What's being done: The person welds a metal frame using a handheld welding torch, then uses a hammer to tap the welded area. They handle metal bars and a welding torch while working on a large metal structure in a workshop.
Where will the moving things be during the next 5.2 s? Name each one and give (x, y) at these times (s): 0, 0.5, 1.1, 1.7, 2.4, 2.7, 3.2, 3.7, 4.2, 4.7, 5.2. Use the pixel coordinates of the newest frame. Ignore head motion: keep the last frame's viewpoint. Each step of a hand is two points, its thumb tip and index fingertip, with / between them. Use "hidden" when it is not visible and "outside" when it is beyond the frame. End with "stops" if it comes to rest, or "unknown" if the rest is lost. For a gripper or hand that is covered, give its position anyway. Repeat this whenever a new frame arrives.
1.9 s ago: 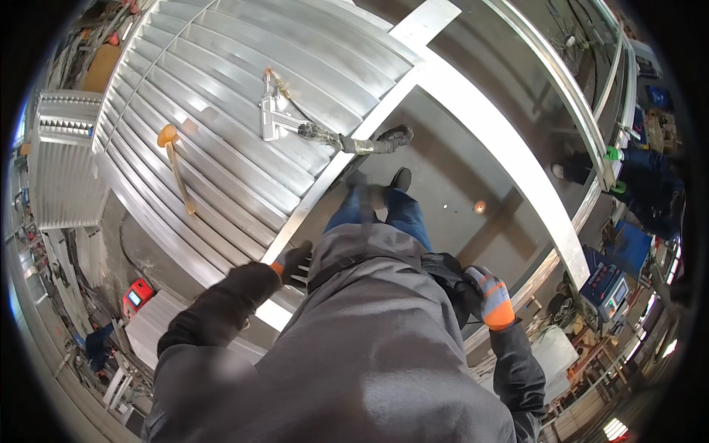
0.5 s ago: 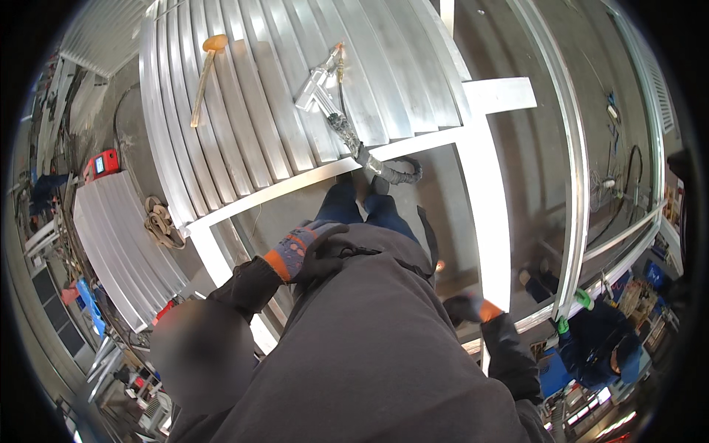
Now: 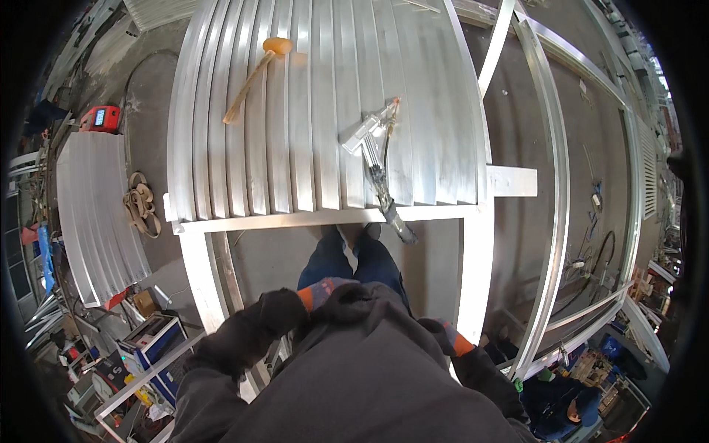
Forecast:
silver handheld laser welding torch: (370, 137) (370, 137) (370, 137) (370, 137) (370, 137) (370, 137) (368, 139) (370, 138) (416, 73) (352, 162) (344, 172)
left hand: (361, 313)/(366, 298) (338, 327)/(351, 310) (337, 253)/(342, 250) (335, 259)/(337, 254) (291, 374)/(292, 373) (293, 391)/(300, 390) (261, 213)/(253, 205) (256, 192)/(241, 187) (253, 187)/(239, 185) stops
right hand: (415, 337)/(410, 329) (398, 325)/(395, 327) (428, 243)/(427, 252) (466, 373)/(464, 379) (456, 408)/(451, 411) (452, 373)/(451, 375) (379, 182)/(393, 165) (382, 167)/(394, 157) (428, 143)/(428, 127) (379, 149)/(394, 179) (368, 162)/(385, 185)

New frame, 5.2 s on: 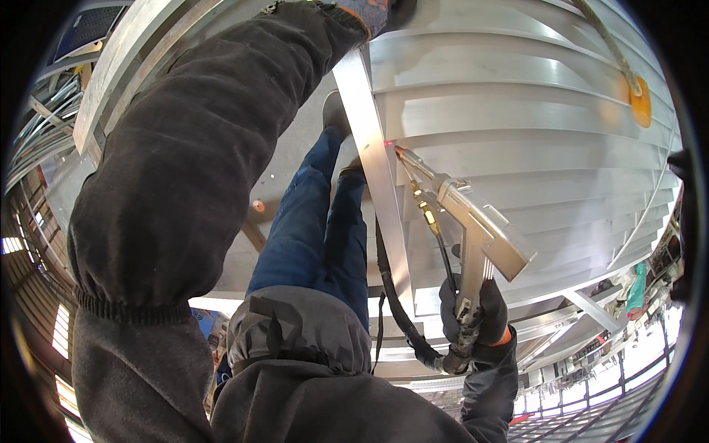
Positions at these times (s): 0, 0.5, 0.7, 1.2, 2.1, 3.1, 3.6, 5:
silver handheld laser welding torch: (479, 230) (471, 232) (470, 232) (469, 234) (466, 246) (459, 265) (457, 275) (467, 266)
right hand: (493, 281)/(451, 283) (481, 282)/(441, 278) (482, 283)/(445, 268) (482, 285)/(445, 275) (474, 292)/(441, 301) (462, 312)/(434, 302) (461, 314)/(432, 313) (478, 307)/(441, 327)

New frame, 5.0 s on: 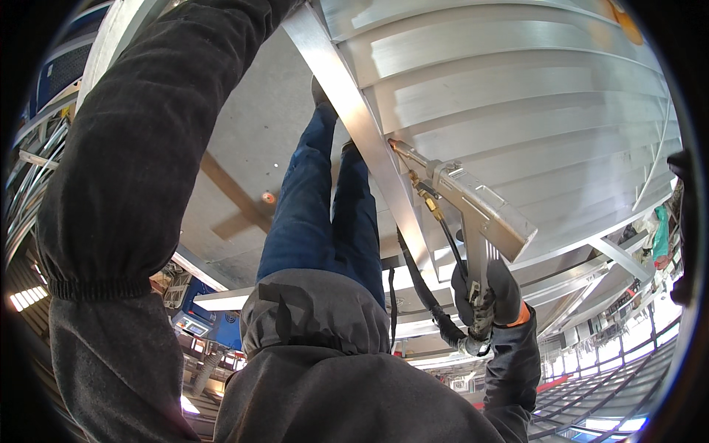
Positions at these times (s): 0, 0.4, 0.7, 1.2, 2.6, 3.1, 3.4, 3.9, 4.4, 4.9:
silver handheld laser welding torch: (479, 213) (479, 214) (478, 219) (476, 228) (467, 253) (473, 294) (531, 357) (548, 418) (501, 252) (493, 223)
left hand: outside outside outside outside outside outside outside (378, 321)/(394, 321) (413, 360)/(414, 357) (433, 353)/(433, 348)
right hand: (498, 260)/(462, 289) (495, 261)/(462, 286) (490, 264)/(460, 286) (487, 274)/(456, 291) (480, 289)/(453, 289) (483, 322)/(467, 300) (496, 367)/(490, 335) (525, 437)/(533, 389) (514, 289)/(487, 275) (508, 261)/(482, 256)

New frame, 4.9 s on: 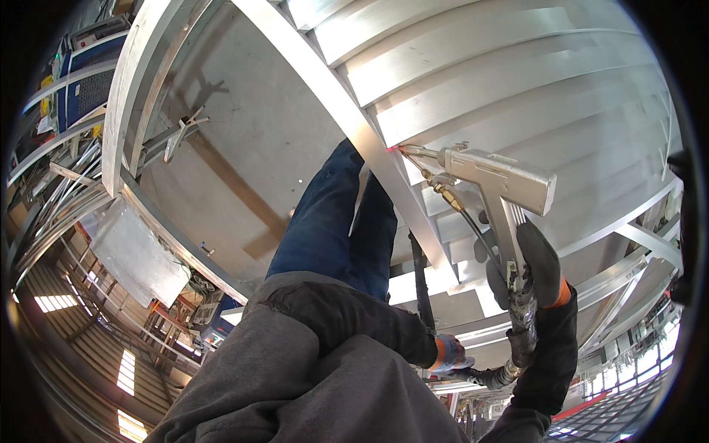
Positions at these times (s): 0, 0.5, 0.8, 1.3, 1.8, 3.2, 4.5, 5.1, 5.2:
silver handheld laser welding torch: (496, 186) (492, 192) (488, 194) (486, 200) (488, 209) (494, 240) (496, 234) (489, 234) (489, 233)
left hand: (456, 366)/(456, 361) (452, 366)/(453, 361) (454, 365)/(452, 361) (456, 365)/(453, 361) (455, 366)/(453, 362) (442, 363)/(438, 360) (434, 360)/(430, 357) (439, 361)/(439, 357) (440, 361)/(442, 356)
right hand: (522, 230)/(490, 229) (501, 254)/(493, 245) (503, 250)/(483, 252) (502, 248)/(482, 261) (506, 254)/(484, 264) (514, 273)/(484, 288) (511, 270)/(488, 281) (504, 272)/(487, 277) (506, 272)/(489, 281)

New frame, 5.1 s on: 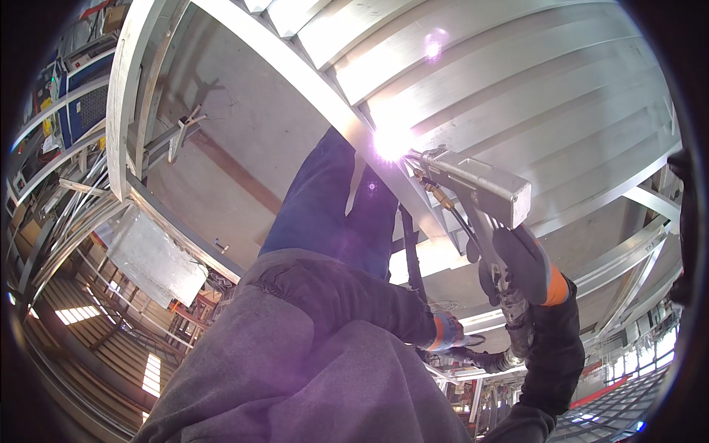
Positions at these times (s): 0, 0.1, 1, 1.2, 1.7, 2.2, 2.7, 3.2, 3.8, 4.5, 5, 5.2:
silver handheld laser welding torch: (476, 189) (476, 187) (481, 199) (483, 202) (486, 211) (487, 218) (492, 229) (521, 242) (501, 223) (495, 221) stops
right hand: (499, 232)/(480, 240) (500, 232)/(483, 244) (504, 242)/(486, 256) (504, 245)/(483, 248) (505, 254)/(485, 253) (503, 265)/(483, 248) (509, 267)/(485, 264) (535, 283)/(507, 270) (516, 264)/(499, 276) (513, 262)/(499, 276) (512, 265)/(496, 273) (511, 269)/(495, 270)

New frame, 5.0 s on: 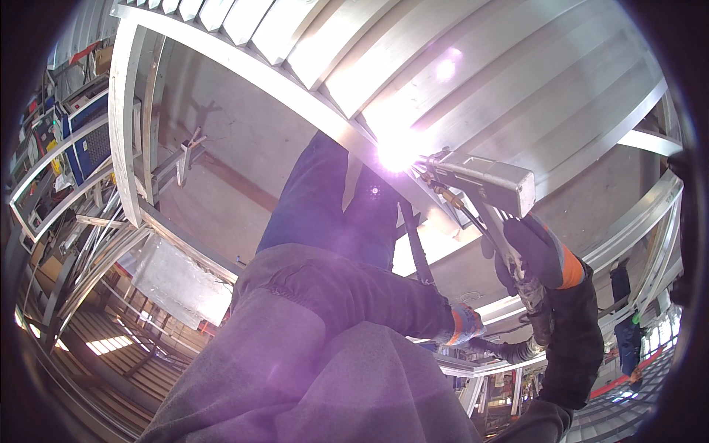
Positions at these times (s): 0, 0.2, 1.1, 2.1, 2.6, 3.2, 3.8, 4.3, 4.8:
silver handheld laser welding torch: (482, 184) (484, 187) (490, 201) (494, 216) (511, 230) (505, 214) (498, 209) (496, 212) (497, 216)
left hand: (468, 332)/(469, 330) (466, 333)/(468, 331) (459, 334)/(462, 332) (448, 334)/(450, 332) (444, 336)/(443, 335) (458, 340)/(455, 338) stops
right hand: (509, 227)/(494, 240) (510, 232)/(493, 237) (513, 236)/(496, 255) (512, 257)/(494, 253) (525, 272)/(504, 257) (524, 249)/(507, 267) (519, 242)/(506, 260) (516, 246)/(503, 257) (516, 253)/(503, 259)

